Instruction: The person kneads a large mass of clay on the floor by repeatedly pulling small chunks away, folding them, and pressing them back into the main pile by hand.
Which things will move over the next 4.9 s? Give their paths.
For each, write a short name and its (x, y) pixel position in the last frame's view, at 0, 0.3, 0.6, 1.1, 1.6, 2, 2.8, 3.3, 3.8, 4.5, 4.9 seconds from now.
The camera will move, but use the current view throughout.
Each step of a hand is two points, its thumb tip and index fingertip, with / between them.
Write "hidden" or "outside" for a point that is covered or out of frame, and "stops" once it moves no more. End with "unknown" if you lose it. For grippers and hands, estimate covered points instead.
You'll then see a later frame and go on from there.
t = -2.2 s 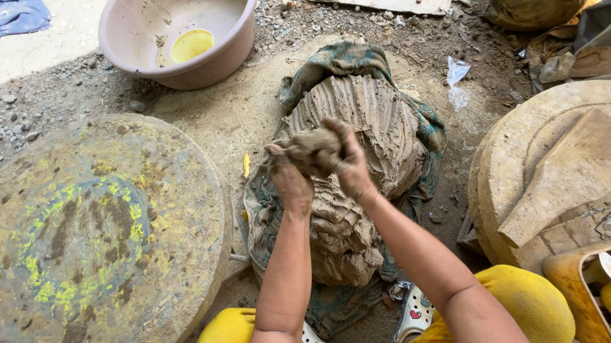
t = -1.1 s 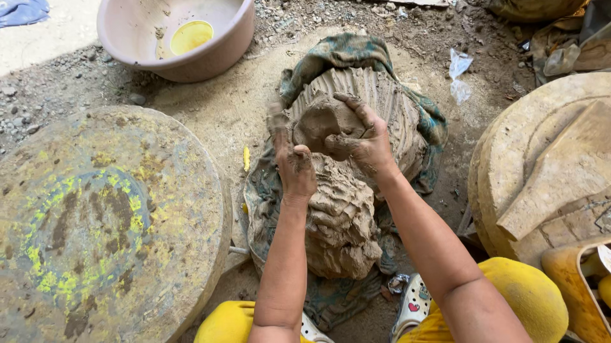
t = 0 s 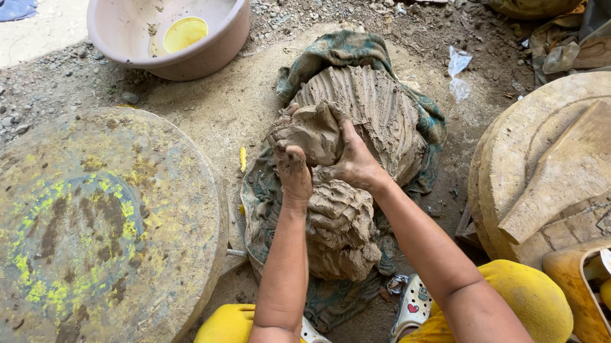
lump of wet brown clay: (311, 132) (322, 130) (340, 129) (312, 146) (317, 140) (332, 129) (329, 128) (331, 131) (325, 127) (330, 130) (462, 40)
left hand: (296, 156)/(301, 144) (317, 142)/(310, 132) (322, 140)/(321, 119) (315, 147)/(315, 136) (281, 144)/(299, 133) (355, 168)/(305, 116) (337, 154)/(311, 126) (328, 145)/(323, 136) (315, 149)/(309, 128) (303, 152)/(284, 115) (264, 154)/(243, 135)
right hand: (318, 171)/(336, 107) (315, 158)/(335, 105) (351, 115)/(356, 100) (329, 168)/(319, 132) (311, 162)/(318, 115) (339, 123)/(344, 111) (335, 128)/(342, 110) (331, 124)/(339, 110) (323, 133)/(334, 113) (353, 127)/(343, 116) (389, 31)/outside

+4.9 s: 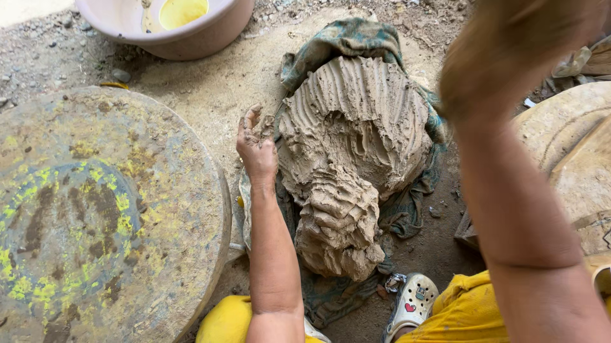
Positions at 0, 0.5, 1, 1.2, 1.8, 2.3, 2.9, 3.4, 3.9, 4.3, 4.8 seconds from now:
lump of wet brown clay: (511, 33) (341, 201) hidden hidden hidden hidden hidden hidden hidden hidden hidden
lump of wet brown clay: hidden hidden hidden hidden (398, 97) (389, 139) (318, 136) (348, 120) (316, 148) (342, 118) (332, 149)
left hand: (265, 145)/(243, 124) (310, 153)/(308, 126) (340, 190)/(339, 164) (340, 194)/(337, 166) (343, 194)/(336, 167) (336, 166)/(326, 141) (316, 131)/(317, 134) (312, 132)/(302, 107) (308, 134)/(308, 134) (300, 147)/(294, 113) (331, 137)/(330, 136)
right hand: (427, 18)/outside (356, 225)/(348, 207) (373, 134)/(376, 130) (397, 85)/(398, 72) (388, 87)/(391, 85) (378, 120)/(380, 126) (346, 135)/(348, 99) (347, 130)/(365, 76) (328, 149)/(330, 125) (356, 124)/(359, 92) (336, 142)/(335, 138)

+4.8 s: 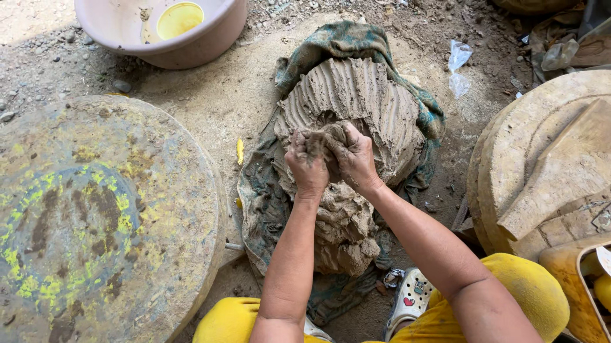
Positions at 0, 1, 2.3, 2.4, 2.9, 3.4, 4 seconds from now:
lump of wet brown clay: (324, 145) (345, 186) hidden hidden hidden hidden hidden
lump of wet brown clay: hidden hidden (398, 124) (402, 127) (396, 151) (325, 98) (320, 131)
left hand: (321, 133)/(322, 134) (324, 169)/(315, 142) (342, 199)/(327, 172) (343, 197)/(328, 172) (335, 176)/(324, 155) (307, 140)/(303, 134) (324, 141)/(301, 106)
right hand: (326, 138)/(326, 135) (347, 172)/(342, 168) (393, 110)/(393, 108) (394, 113)/(393, 113) (389, 129)/(384, 141) (315, 91)/(320, 98) (331, 131)/(325, 108)

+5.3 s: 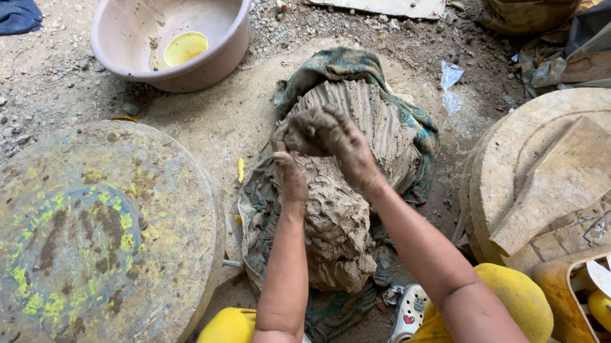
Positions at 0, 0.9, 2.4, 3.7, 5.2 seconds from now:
lump of wet brown clay: (311, 132) (309, 154) (316, 141) (316, 151) (308, 144)
left hand: (278, 157)/(280, 135) (300, 143)/(295, 132) (329, 151)/(308, 133) (311, 146)/(315, 138) (296, 162)/(292, 148)
right hand: (332, 133)/(324, 112) (317, 144)/(324, 111) (330, 130)/(324, 117) (339, 130)/(327, 106) (305, 159)/(311, 139)

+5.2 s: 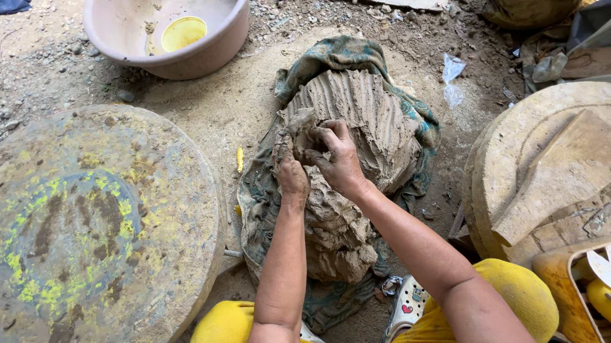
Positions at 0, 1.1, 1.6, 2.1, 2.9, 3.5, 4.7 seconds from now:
lump of wet brown clay: (308, 138) (286, 135) (281, 150) (311, 142) (315, 136) (319, 143) (294, 136)
left hand: (296, 156)/(291, 142) (253, 139)/(275, 123) (244, 143)/(263, 129) (285, 148)/(286, 123) (298, 150)/(279, 129) (306, 147)/(306, 136) (275, 142)/(285, 138)
right hand: (306, 153)/(312, 132) (316, 183)/(313, 172) (334, 138)/(334, 112) (316, 147)/(316, 112) (309, 170)/(330, 94) (326, 150)/(332, 108) (318, 210)/(309, 202)

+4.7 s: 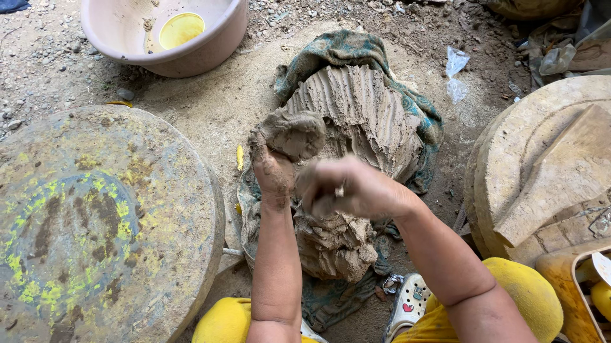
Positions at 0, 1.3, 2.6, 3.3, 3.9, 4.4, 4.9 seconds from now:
lump of wet brown clay: (294, 133) (318, 146) hidden hidden hidden hidden hidden
lump of wet brown clay: hidden hidden hidden hidden (401, 141) (393, 175) (327, 134)
left hand: (275, 140)/(286, 136) (318, 148)/(319, 133) (329, 193)/(328, 167) (328, 200)/(326, 171) (327, 195)/(323, 171) (327, 189)/(321, 163) (334, 134)/(321, 111)
right hand: (318, 209)/(309, 201) (324, 140)/(325, 128) (411, 118)/(405, 115) (392, 119)/(394, 116) (407, 123)/(400, 128) (395, 156)/(391, 164) (346, 124)/(331, 135)

